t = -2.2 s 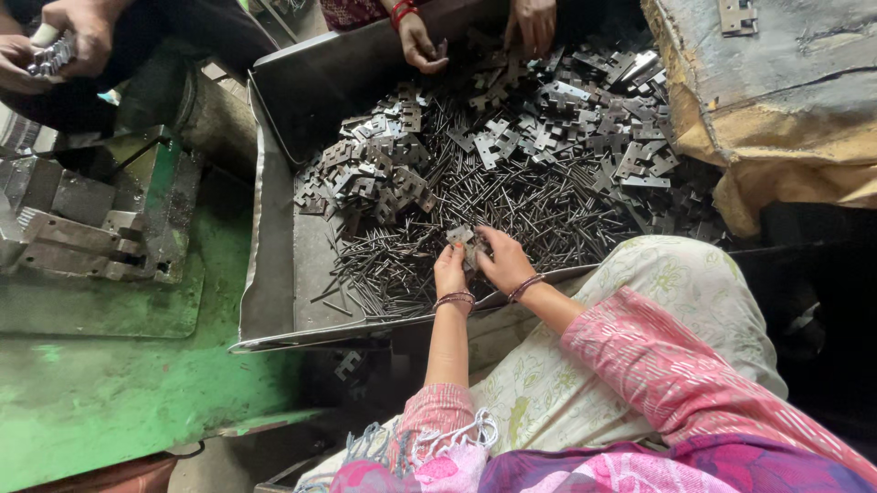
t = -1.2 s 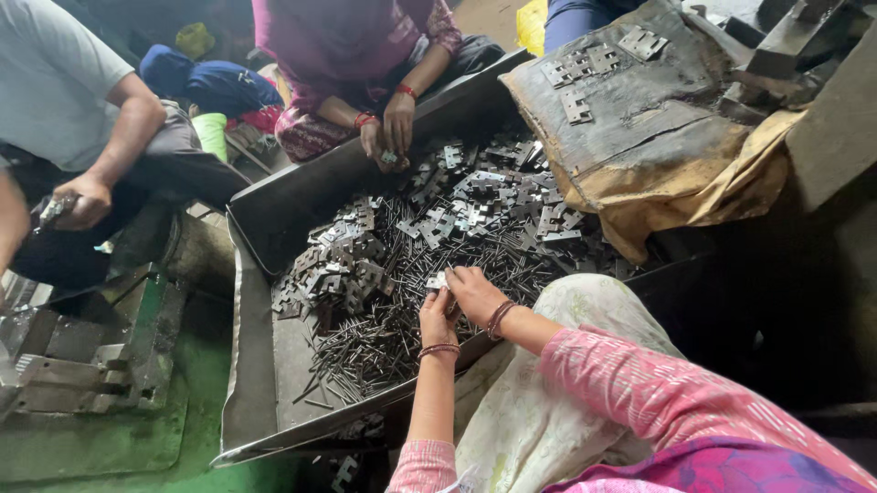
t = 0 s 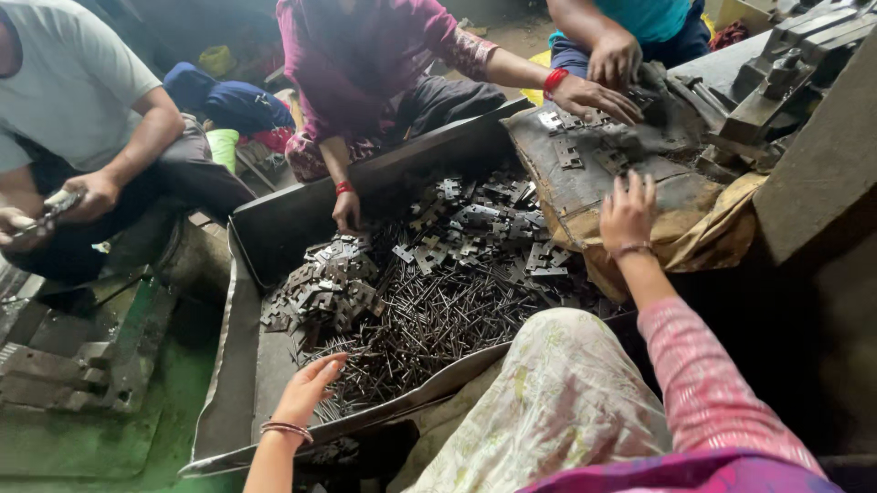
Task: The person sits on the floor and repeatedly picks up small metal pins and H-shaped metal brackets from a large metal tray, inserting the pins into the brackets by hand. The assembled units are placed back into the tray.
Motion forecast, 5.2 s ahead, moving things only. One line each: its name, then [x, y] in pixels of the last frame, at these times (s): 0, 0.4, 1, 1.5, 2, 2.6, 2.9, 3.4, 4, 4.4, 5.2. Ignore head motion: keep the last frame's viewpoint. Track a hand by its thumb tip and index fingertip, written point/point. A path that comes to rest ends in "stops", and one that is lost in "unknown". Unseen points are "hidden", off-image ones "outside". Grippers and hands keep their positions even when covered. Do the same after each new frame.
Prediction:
left hand: [334, 365]/[344, 357] [254, 445]/[265, 426] [309, 460]/[305, 440] [346, 424]/[333, 428] [350, 434]/[345, 434] [355, 439]/[346, 440] [357, 449]/[346, 450] [349, 444]/[336, 411] [381, 359]/[380, 345] [381, 328]/[386, 318] [452, 355]/[462, 345]
right hand: [607, 197]/[616, 180] [589, 329]/[585, 315] [601, 351]/[614, 345] [634, 376]/[632, 365] [617, 366]/[608, 350] [624, 364]/[609, 342] [611, 348]/[596, 339] [587, 352]/[583, 351] [535, 372]/[544, 366] [508, 361]/[513, 357] [525, 332]/[520, 326]

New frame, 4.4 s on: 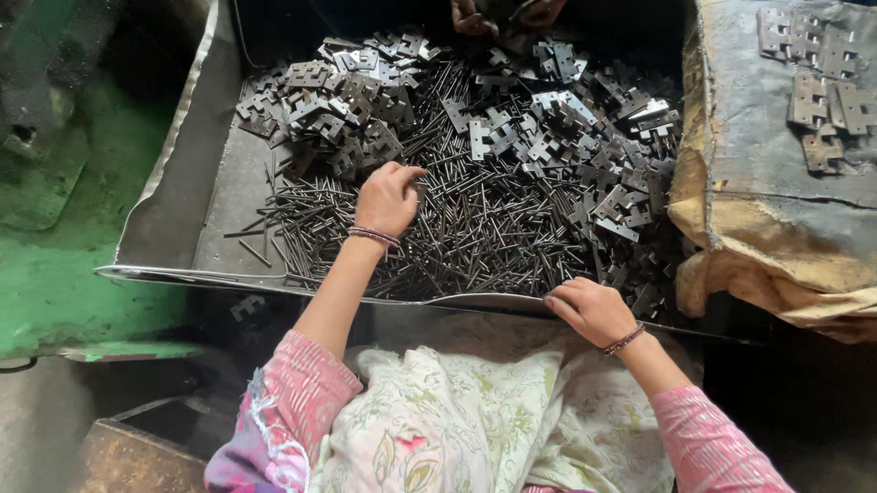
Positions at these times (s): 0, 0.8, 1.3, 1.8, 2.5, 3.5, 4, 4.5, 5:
H-shaped metal bracket: hidden hidden hidden [467, 196] [532, 208] [522, 244] [500, 240] [493, 249] [492, 252]
H-shaped metal bracket: hidden hidden hidden hidden hidden hidden [629, 210] [630, 202] [536, 230]
left hand: [410, 192]/[421, 182] [484, 261]/[500, 253] [450, 228]/[461, 227] [450, 214]/[426, 164] [495, 201]/[505, 201] [510, 249]/[508, 249] [502, 237]/[500, 231] [498, 238]/[497, 240] [488, 220]/[499, 234]
right hand: [553, 298]/[554, 294] [590, 278]/[586, 269] [588, 283]/[586, 277] [586, 285]/[585, 280] [588, 286]/[590, 283] [626, 238]/[629, 227] [627, 228]/[625, 224] [631, 220]/[630, 212] [559, 223]/[555, 218]

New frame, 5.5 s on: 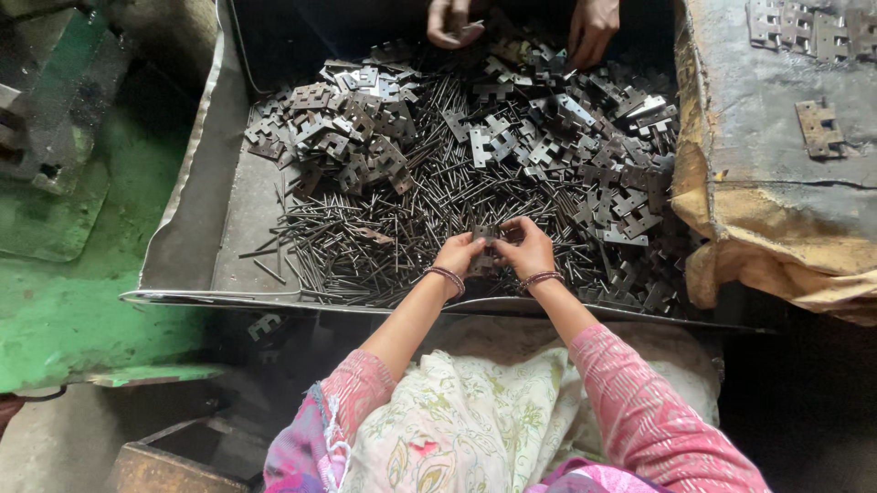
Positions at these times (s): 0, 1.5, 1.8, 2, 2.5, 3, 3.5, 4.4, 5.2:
H-shaped metal bracket: [481, 246] hidden hidden [832, 159] [832, 159] [832, 159] [832, 159] hidden hidden
H-shaped metal bracket: [493, 241] hidden hidden hidden [856, 158] [856, 158] [856, 158] hidden hidden
H-shaped metal bracket: hidden [387, 240] [412, 215] [459, 253] [452, 247] hidden hidden [517, 215] [486, 240]
left hand: [484, 239]/[491, 240] [366, 241]/[377, 235] [411, 220]/[410, 218] [449, 257]/[452, 243] [444, 257]/[450, 235] [509, 210]/[511, 206] [503, 216]/[503, 216] [508, 222]/[505, 220] [491, 235]/[488, 222]
right hand: [497, 243]/[502, 231] [773, 188]/[782, 174] [723, 191]/[725, 172] [594, 248]/[591, 229] [563, 270]/[560, 260] [564, 270]/[561, 258] [565, 268]/[564, 257] [565, 267]/[565, 258] [600, 209]/[612, 203]

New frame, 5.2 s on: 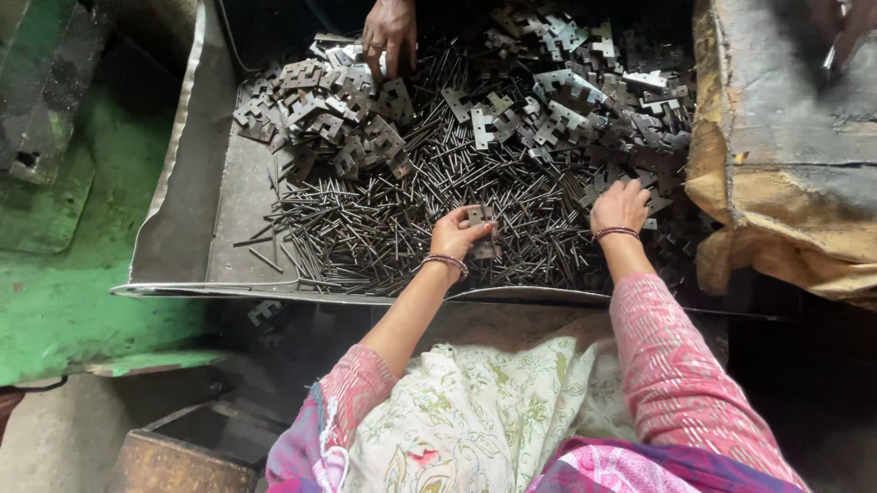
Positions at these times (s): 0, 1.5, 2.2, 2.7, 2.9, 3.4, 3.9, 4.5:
H-shaped metal bracket: [481, 230] [478, 247] [491, 245] [486, 243] [488, 232] [486, 228] [538, 215] [837, 126]
H-shaped metal bracket: [619, 183] [492, 251] [500, 242] [498, 225] [496, 228] [492, 234] [544, 219] [845, 125]
left hand: [487, 225]/[484, 210] [475, 203]/[496, 219] [488, 220]/[498, 216] [470, 203]/[494, 215] [483, 219]/[492, 210] [486, 229]/[493, 204] [483, 215]/[494, 199] [488, 225]/[497, 215]
right hand: [602, 196]/[615, 190] [494, 222]/[483, 208] [505, 229]/[511, 219] [513, 226]/[509, 213] [500, 263]/[494, 247] [485, 259]/[499, 220] [538, 232]/[541, 200] [825, 144]/[822, 122]

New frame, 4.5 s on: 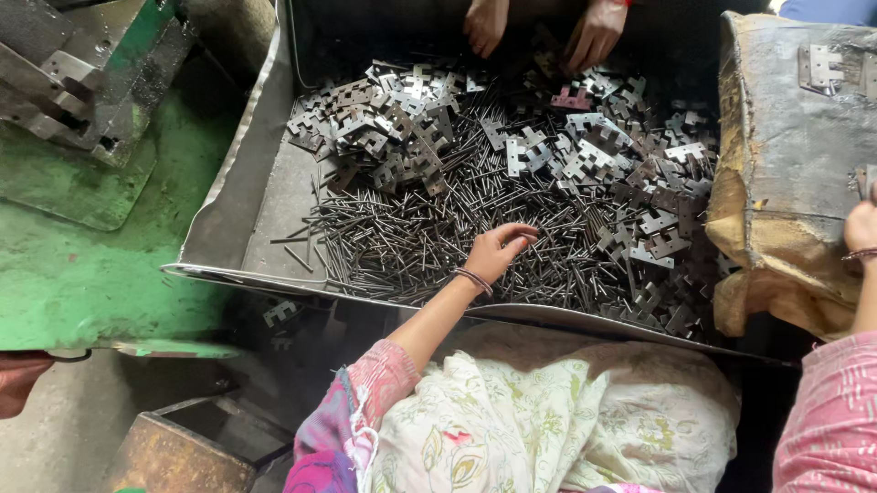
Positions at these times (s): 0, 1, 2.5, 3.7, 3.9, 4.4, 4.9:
H-shaped metal bracket: hidden hidden [460, 219] [489, 247] [488, 249] [491, 249] [495, 234]
H-shaped metal bracket: hidden hidden hidden [615, 235] [613, 237] [565, 227] [502, 237]
left hand: [523, 239]/[533, 230] [432, 186]/[439, 169] [449, 224]/[457, 220] [500, 243]/[489, 220] [499, 247]/[495, 218] [494, 239]/[490, 222] [487, 235]/[500, 220]

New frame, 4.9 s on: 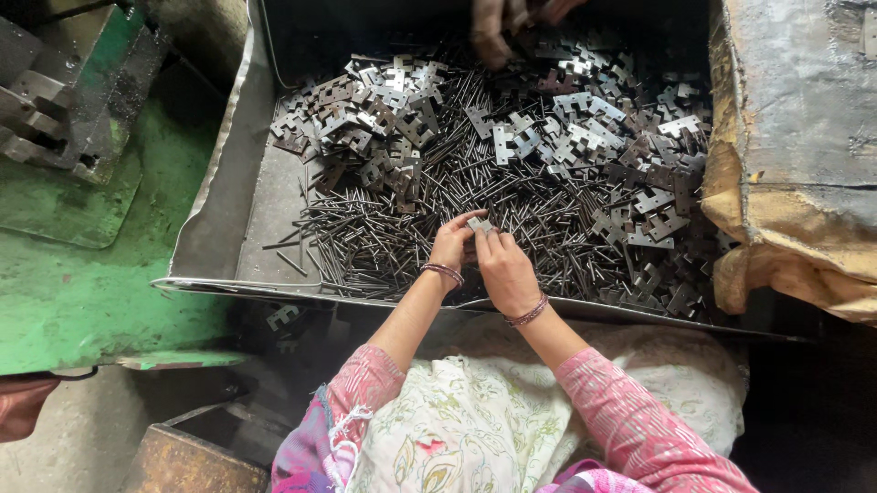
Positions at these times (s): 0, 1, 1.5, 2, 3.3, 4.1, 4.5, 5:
H-shaped metal bracket: hidden hidden hidden hidden [487, 212] [479, 206] [486, 217] [487, 230]
left hand: [473, 228]/[485, 211] [479, 223]/[489, 204] [380, 174]/[374, 154] [391, 171]/[375, 171] [471, 219]/[491, 206] [479, 219]/[481, 213] [474, 230]/[475, 224] [471, 237]/[474, 232]
right hand: [490, 255]/[484, 226] [509, 241]/[505, 223] unknown

